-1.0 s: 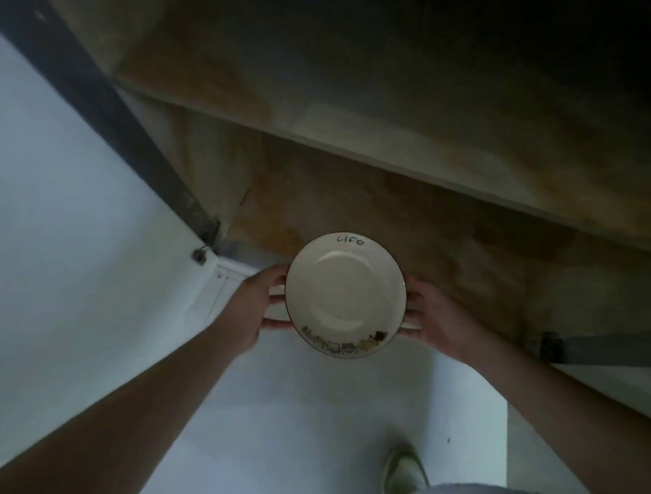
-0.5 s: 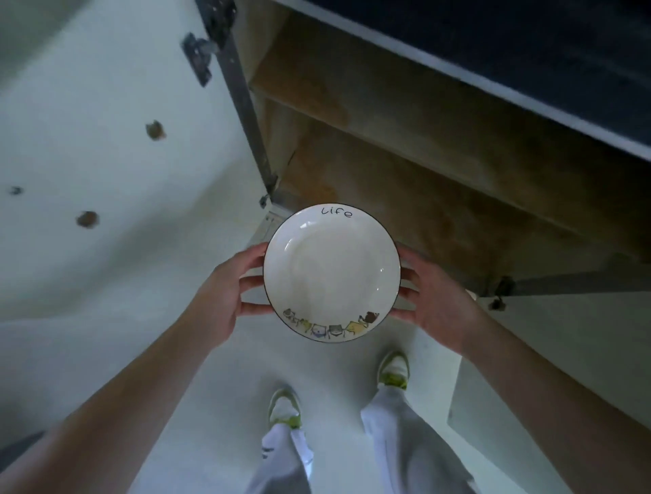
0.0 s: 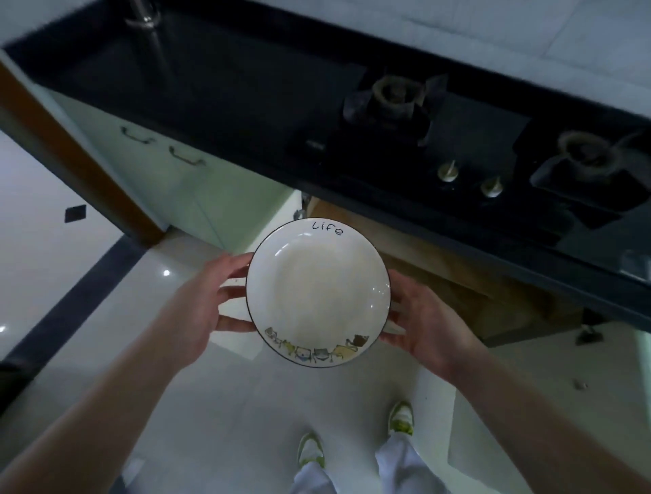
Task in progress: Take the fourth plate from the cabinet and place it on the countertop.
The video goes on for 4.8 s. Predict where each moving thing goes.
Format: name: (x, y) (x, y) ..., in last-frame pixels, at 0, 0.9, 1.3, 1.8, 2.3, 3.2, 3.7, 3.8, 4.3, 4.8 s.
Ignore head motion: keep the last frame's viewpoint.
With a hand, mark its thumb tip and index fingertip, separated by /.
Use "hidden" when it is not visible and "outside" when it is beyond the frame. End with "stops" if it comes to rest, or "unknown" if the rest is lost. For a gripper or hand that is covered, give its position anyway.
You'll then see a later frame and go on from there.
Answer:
white plate with cartoon cats and Life lettering: (318, 292) outside hidden hidden hidden outside outside outside outside outside
left hand: (240, 255)/(264, 257) (528, 210)/(580, 239) outside unknown
right hand: (395, 280)/(375, 272) outside unknown

